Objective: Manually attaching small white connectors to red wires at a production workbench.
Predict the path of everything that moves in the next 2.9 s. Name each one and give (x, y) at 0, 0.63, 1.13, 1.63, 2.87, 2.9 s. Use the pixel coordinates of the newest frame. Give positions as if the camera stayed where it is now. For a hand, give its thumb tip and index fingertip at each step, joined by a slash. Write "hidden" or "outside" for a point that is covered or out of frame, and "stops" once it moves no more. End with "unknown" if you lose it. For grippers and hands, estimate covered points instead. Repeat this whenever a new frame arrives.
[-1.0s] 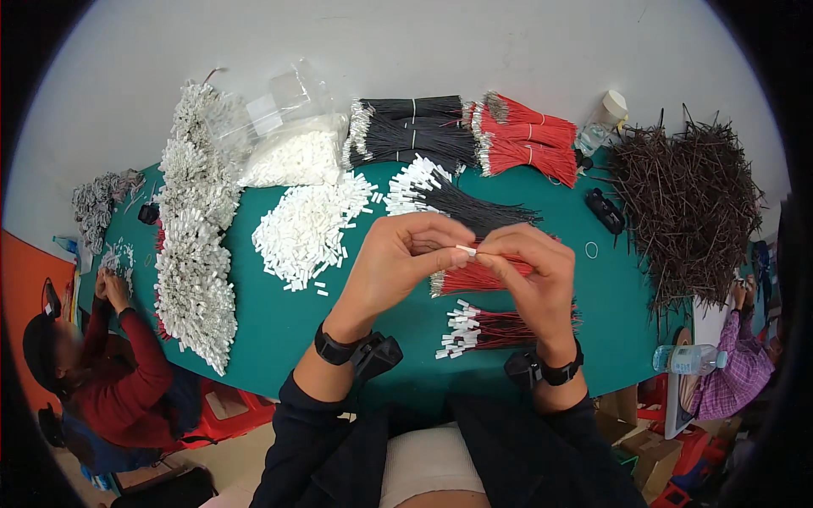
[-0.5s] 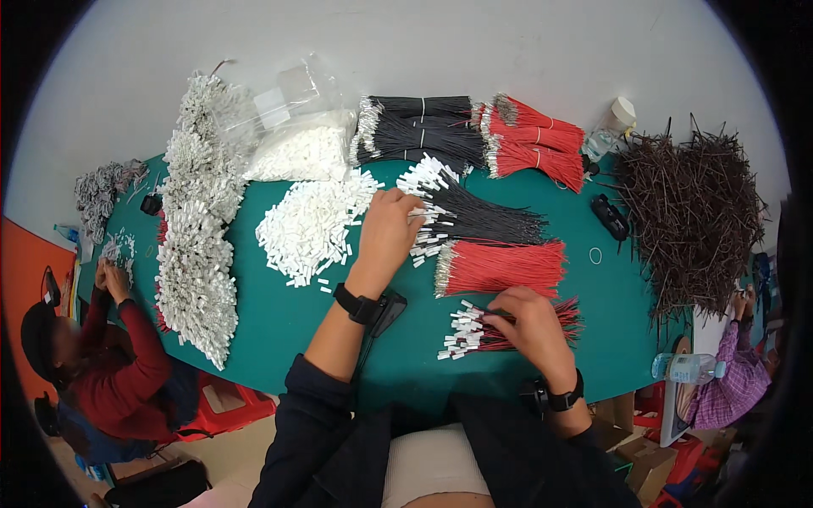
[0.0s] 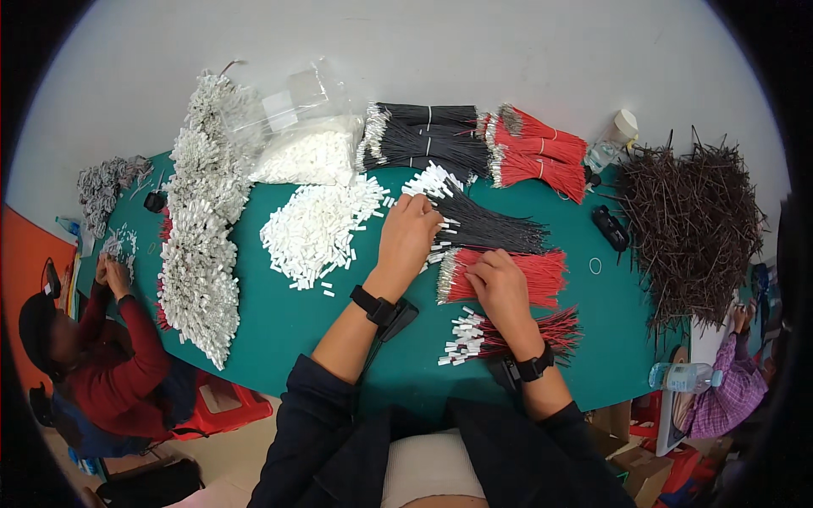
black wire with white connector: (480, 229) (521, 238) (535, 258) (538, 253) (523, 256) (523, 256)
single red wire: (500, 267) (520, 266) (527, 265) (535, 287) (539, 267) (539, 267)
left hand: (437, 227)/(440, 218) (447, 223)/(446, 213) (457, 231)/(461, 223) (463, 237)/(466, 226) (477, 260)/(477, 247) (477, 260)/(478, 248)
right hand: (468, 276)/(472, 271) (490, 264)/(490, 257) (500, 265)/(500, 257) (509, 283)/(509, 272) (510, 268)/(519, 260) (511, 269)/(520, 260)

